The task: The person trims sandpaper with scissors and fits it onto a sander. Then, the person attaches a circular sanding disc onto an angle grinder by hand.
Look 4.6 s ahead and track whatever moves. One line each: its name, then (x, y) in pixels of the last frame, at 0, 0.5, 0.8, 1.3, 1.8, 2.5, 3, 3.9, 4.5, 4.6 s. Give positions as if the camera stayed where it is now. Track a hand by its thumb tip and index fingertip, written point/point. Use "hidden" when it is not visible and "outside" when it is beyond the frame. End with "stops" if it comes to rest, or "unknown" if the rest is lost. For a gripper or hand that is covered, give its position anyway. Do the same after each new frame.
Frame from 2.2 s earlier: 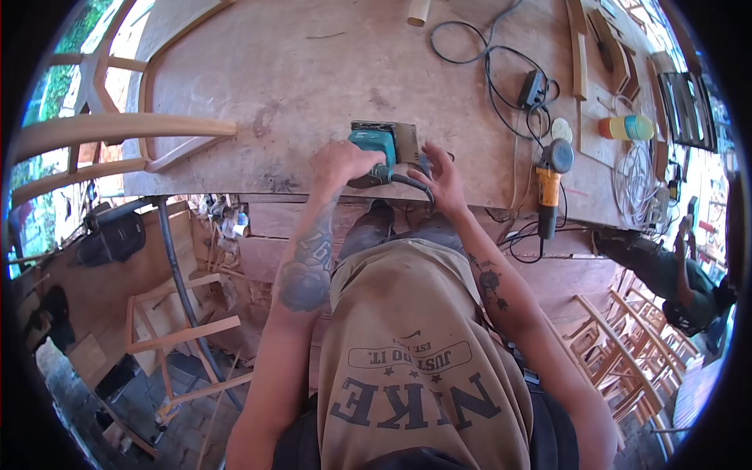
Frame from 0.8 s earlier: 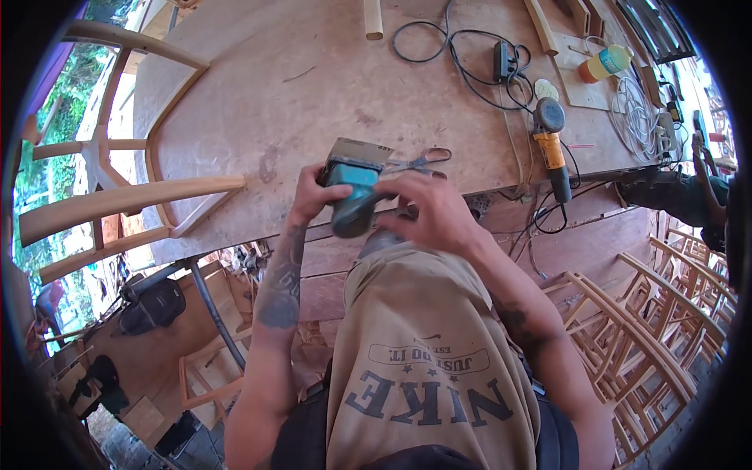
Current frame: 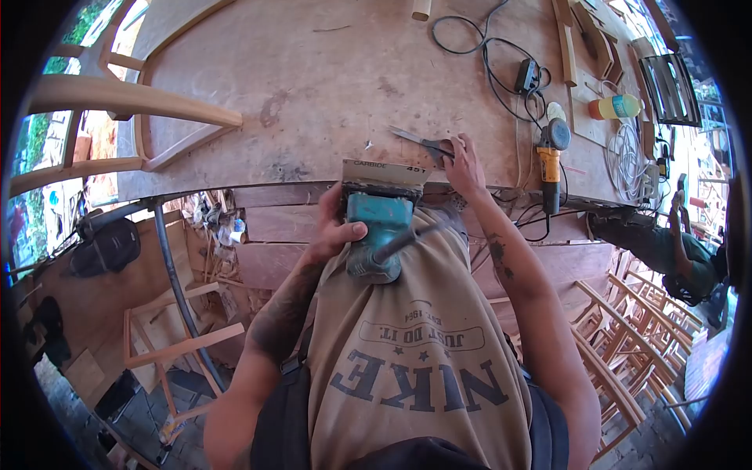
teal palm sander: (380, 223) (368, 222) (368, 214) (372, 210) (389, 207) (384, 212) (379, 216) stops
metal scissors: (430, 145) (427, 144) (429, 146) (490, 166) (490, 192) (481, 192) (482, 196) (461, 193) stops
sandpaper strip: (384, 172) (364, 169) (367, 161) (377, 158) (402, 159) (397, 163) (389, 167) stops
left hand: (364, 226)/(373, 180) (354, 229)/(356, 180) (346, 212)/(360, 174) (362, 218)/(372, 165) (375, 217)/(389, 156) (371, 222)/(384, 162) (362, 228)/(381, 173) (360, 238)/(388, 168) (366, 243)/(395, 176) (365, 241)/(395, 176)
right hand: (447, 155)/(450, 141) (447, 157)/(453, 143) (444, 165)/(447, 154) (500, 201)/(509, 174) (509, 229)/(528, 201) (499, 231)/(519, 202) (498, 239)/(518, 209) (483, 225)/(500, 203) (472, 224)/(493, 205) (474, 224)/(493, 204)

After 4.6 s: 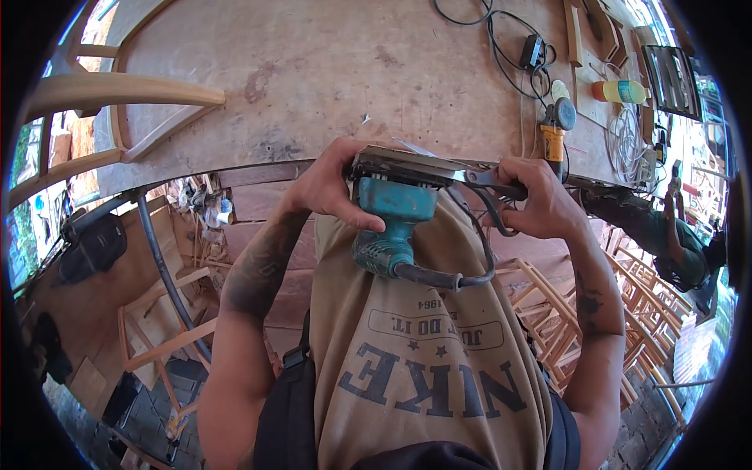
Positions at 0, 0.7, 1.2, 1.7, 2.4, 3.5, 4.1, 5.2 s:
teal palm sander: (395, 211) (398, 216) (400, 220) (402, 219) (407, 211) (413, 211) (418, 211) (385, 229)
metal scissors: (474, 177) (475, 183) (480, 187) (491, 178) (477, 180) (453, 171) (430, 160) (444, 107)
sandpaper strip: (401, 155) (410, 158) (418, 164) (422, 160) (432, 161) (458, 165) (456, 156) (345, 6)
left hand: (379, 236)/(409, 159) (385, 233)/(408, 179) (385, 240)/(416, 182) (389, 236)/(425, 176) (389, 229)/(426, 173) (404, 233)/(436, 181) (410, 221)/(433, 176) (370, 255)/(404, 197)
right hand: (493, 213)/(514, 193) (491, 220)/(513, 197) (497, 221)/(520, 201) (515, 215)/(528, 186) (498, 209)/(515, 198) (485, 210)/(503, 196) (471, 213)/(492, 200) (456, 115)/(475, 94)

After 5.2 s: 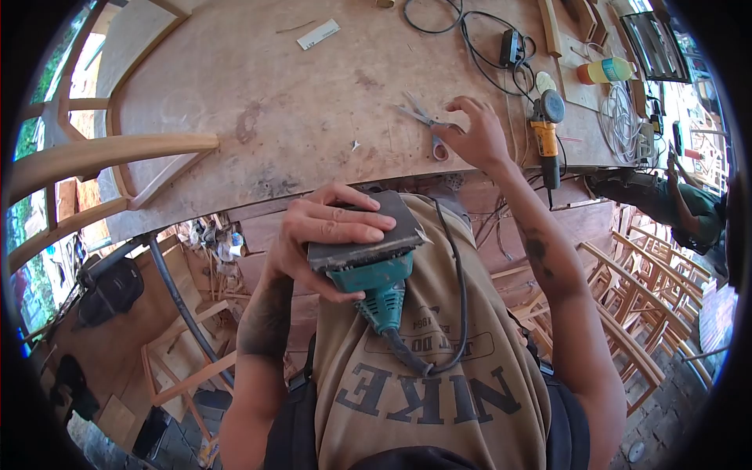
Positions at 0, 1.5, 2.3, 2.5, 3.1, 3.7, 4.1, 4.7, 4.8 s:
teal palm sander: (370, 264) (376, 253) (379, 250) (374, 221) (319, 160) (308, 154) (296, 157) stops
left hand: (361, 288)/(382, 233) (375, 274)/(361, 220) (384, 268)/(359, 210) (372, 229)/(357, 169) (317, 93)/(316, 101) (313, 103)/(305, 105) (300, 107)/(298, 106) (247, 178)/(246, 172) (253, 195)/(252, 190)
right hand: (438, 132)/(454, 107) (387, 279)/(378, 218) (415, 263)/(427, 150) (477, 206)/(472, 134) (333, 173)/(321, 134) (320, 154)/(305, 131) (304, 160)/(290, 137) (298, 155)/(287, 138) (298, 155)/(287, 138)

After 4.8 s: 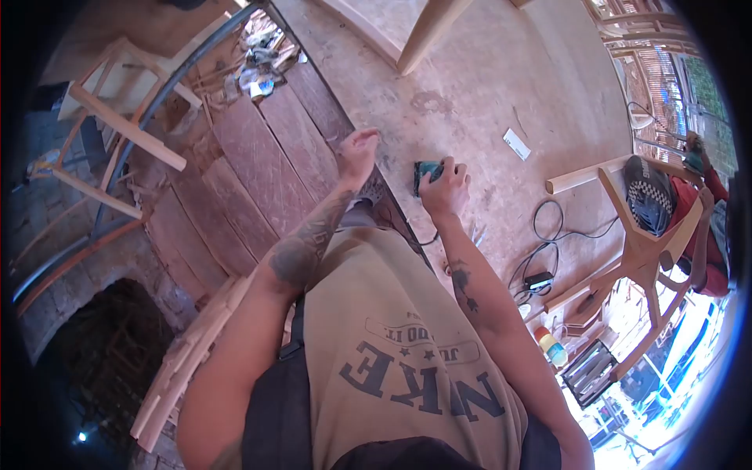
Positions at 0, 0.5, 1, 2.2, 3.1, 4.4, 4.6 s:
teal palm sander: (428, 176) (473, 208) (509, 307) (546, 353) (540, 331) (521, 346) (521, 346)
left hand: (374, 136)/(376, 130) (416, 183)/(421, 170) (498, 335)/(536, 273) (534, 378)/(538, 369) (519, 362)/(522, 351) (591, 368)/(604, 355) (592, 371)/(604, 359)
right hand: (430, 177)/(443, 164) (493, 220)/(499, 211) (520, 336)/(538, 326) (547, 399)/(557, 397) (546, 377)/(561, 383) (532, 381)/(553, 376) (530, 382)/(552, 375)

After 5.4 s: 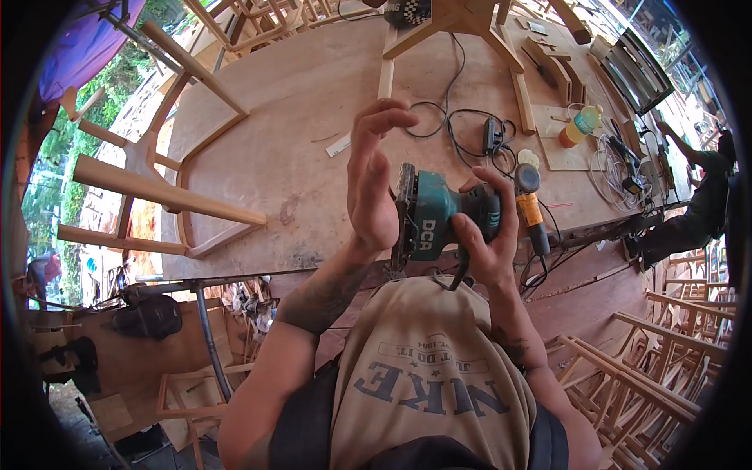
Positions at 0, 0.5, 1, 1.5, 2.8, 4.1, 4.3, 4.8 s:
teal palm sander: (437, 216) (436, 223) (437, 220) (405, 234) (367, 211) stops
round sanding disc: (528, 157) (528, 157) (528, 157) (528, 157) (528, 157) (534, 156) (540, 144) (546, 181)
left hand: (377, 165)/(408, 115) (361, 209)/(427, 134) (298, 130)/(378, 94) (383, 161)/(409, 155) (443, 180)/(433, 167) (531, 164)/(540, 146) (537, 152)/(539, 138) (539, 190)/(546, 173)
right hand: (452, 217)/(479, 169) (460, 209)/(465, 168) (461, 208)/(458, 170) (426, 226)/(427, 186) (506, 201)/(532, 176) (578, 209)/(586, 199) (577, 193)/(579, 185) (555, 177)/(549, 175)

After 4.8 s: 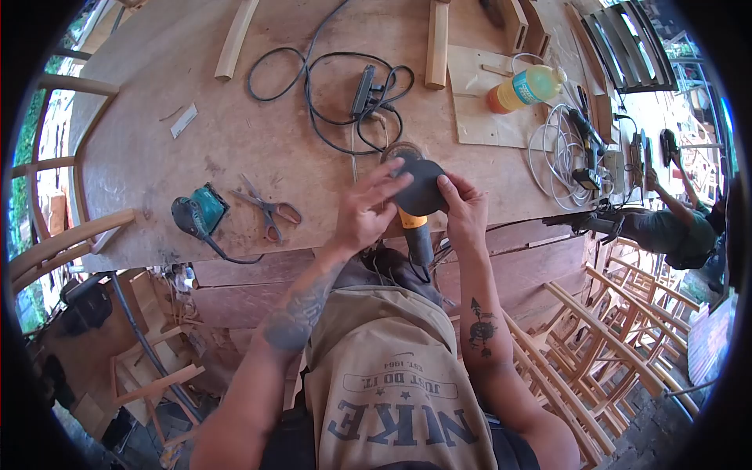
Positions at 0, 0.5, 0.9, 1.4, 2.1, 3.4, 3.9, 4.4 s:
round sanding disc: (419, 187) (407, 172) (408, 170) (475, 208) (460, 211) (404, 165) stops
left hand: (401, 203)/(413, 181) (389, 172)/(384, 166) (386, 166)/(379, 161) (404, 158)/(390, 148) (414, 162)/(394, 141) (385, 155)/(381, 155) stops
right hand: (440, 179)/(435, 171) (427, 161)/(428, 155) (427, 160)/(427, 155) (483, 201)/(478, 191) (479, 200)/(473, 189) (424, 150)/(425, 147) stops

